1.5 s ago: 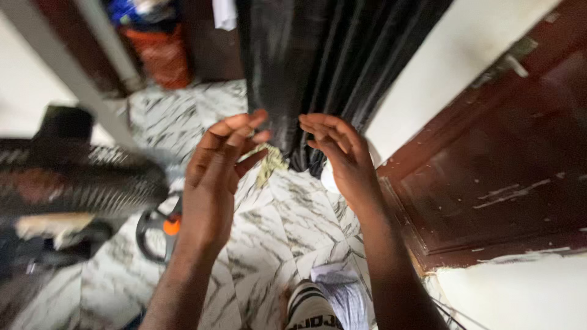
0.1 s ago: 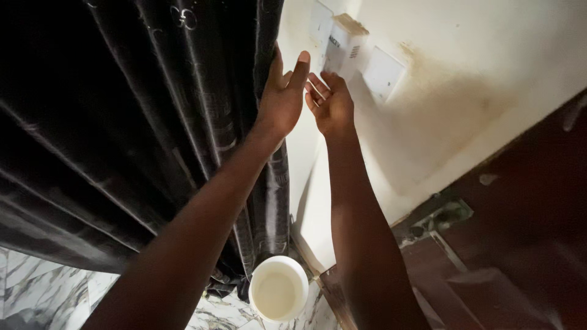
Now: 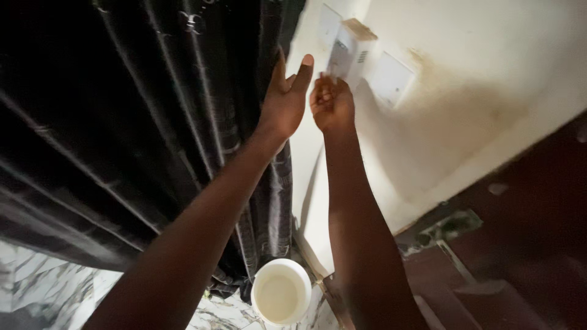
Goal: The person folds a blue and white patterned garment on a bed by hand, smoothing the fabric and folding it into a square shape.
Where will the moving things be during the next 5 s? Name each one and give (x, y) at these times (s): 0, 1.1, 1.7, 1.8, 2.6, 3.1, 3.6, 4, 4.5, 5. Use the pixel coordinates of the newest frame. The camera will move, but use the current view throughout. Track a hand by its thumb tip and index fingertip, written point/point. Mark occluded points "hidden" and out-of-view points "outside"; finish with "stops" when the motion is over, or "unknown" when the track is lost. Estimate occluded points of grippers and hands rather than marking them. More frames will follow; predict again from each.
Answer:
black curtain: (151, 128) (233, 59) (233, 59) (233, 59) hidden hidden hidden hidden hidden hidden
left hand: (312, 61)/(277, 51) (148, 92)/(197, 87) unknown
right hand: (337, 73)/(328, 73) (289, 112)/(294, 112) outside unknown

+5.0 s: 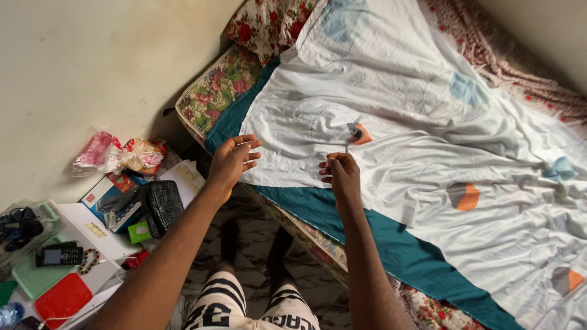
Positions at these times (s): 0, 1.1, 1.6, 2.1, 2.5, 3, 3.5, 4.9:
white sheet with blue and orange circles: (436, 142) (399, 105) (397, 99) (394, 94) (379, 82) (390, 106) (407, 134) (415, 157)
left hand: (247, 144)/(254, 139) (246, 131)/(235, 122) (243, 127)/(237, 131) (216, 88)/(210, 91) (187, 79)/(183, 81) (205, 115)/(199, 107) (308, 145)/(308, 146) (334, 185)/(328, 190)
right hand: (332, 158)/(329, 158) (306, 152)/(303, 154) (315, 153)/(313, 154) (333, 133)/(325, 140) (296, 153)/(290, 157) (289, 177)/(286, 182) (372, 218)/(368, 216) (432, 251)/(427, 247)

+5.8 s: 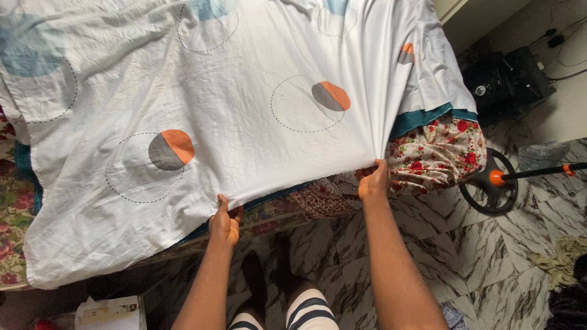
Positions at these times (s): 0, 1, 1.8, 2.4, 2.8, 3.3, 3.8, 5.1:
white sheet with blue and orange circles: (238, 87) (249, 77) (249, 77) (249, 77) (249, 77) (387, 74) (400, 71) (399, 77)
left hand: (220, 196)/(229, 198) (335, 223)/(332, 212) (527, 163)/(512, 150) (485, 111)/(475, 107) (465, 107)/(456, 107) (438, 109)/(430, 112) (422, 97)/(414, 104) (473, 102)/(450, 112)
right hand: (376, 159)/(374, 155) (482, 213)/(470, 207) (582, 201)/(569, 191) (533, 133)/(522, 132) (495, 116)/(483, 121) (497, 98)/(490, 101) (571, 83)/(558, 84) (485, 109)/(477, 115)

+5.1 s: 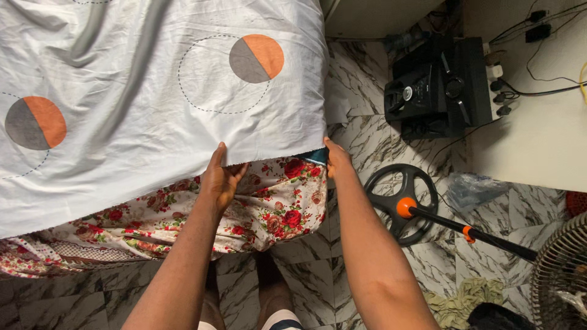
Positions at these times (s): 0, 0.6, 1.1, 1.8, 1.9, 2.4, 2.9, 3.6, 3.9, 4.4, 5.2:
white sheet with blue and orange circles: (119, 87) (127, 81) (130, 80) (118, 84) (114, 84) (69, 55) (63, 62) (32, 89) (54, 87) outside outside
left hand: (223, 143)/(223, 148) (223, 142)/(226, 146) (215, 152)/(221, 156) (205, 143)/(210, 149) (205, 146)/(212, 150) (197, 155)/(212, 156) (228, 180)/(236, 188) (140, 170)/(165, 165) (168, 204)/(179, 206) (155, 261)/(163, 238) outside
right hand: (325, 137)/(322, 142) (335, 148)/(334, 151) (327, 147)/(317, 156) (333, 141)/(337, 137) (339, 139)/(341, 135) (334, 107)/(322, 116) (391, 153)/(379, 142) (406, 166)/(395, 166) (385, 170)/(384, 178) (373, 209)/(361, 196) outside

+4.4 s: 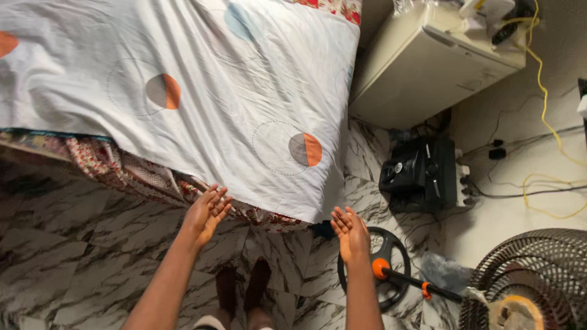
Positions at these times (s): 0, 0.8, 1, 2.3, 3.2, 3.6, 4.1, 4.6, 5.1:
white sheet with blue and orange circles: (174, 78) (174, 78) (174, 78) (174, 78) (174, 78) (144, 67) (142, 64) (132, 62) (110, 46)
left hand: (211, 192)/(217, 186) outside outside outside (80, 98)/(92, 106) (80, 96)/(92, 105) (64, 88)/(74, 102) (24, 83)/(41, 99) (0, 106)/(11, 121)
right hand: (354, 215)/(348, 209) (176, 202)/(174, 189) (67, 206)/(76, 188) (124, 119)/(128, 120) (159, 115)/(153, 121) (148, 114)/(145, 119) (162, 105)/(165, 128) (186, 135)/(184, 138) (192, 140)/(187, 146)

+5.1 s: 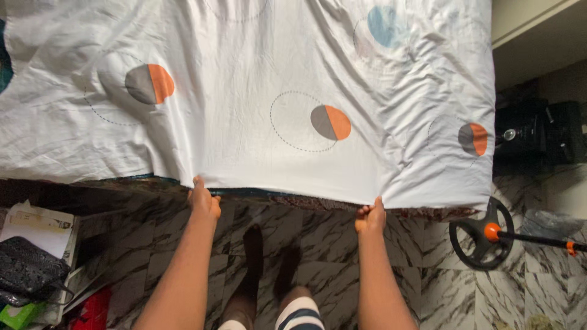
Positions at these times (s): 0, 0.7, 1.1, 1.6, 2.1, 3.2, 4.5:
white sheet with blue and orange circles: (271, 82) (282, 40) (282, 40) (282, 40) (282, 40) (282, 40) (239, 2)
left hand: (197, 178)/(198, 185) (174, 206)/(177, 199) (69, 288)/(75, 270) outside unknown
right hand: (382, 197)/(375, 201) (399, 245)/(382, 241) (412, 298)/(391, 278) (215, 290)/(205, 258) (4, 246)/(32, 211) outside outside

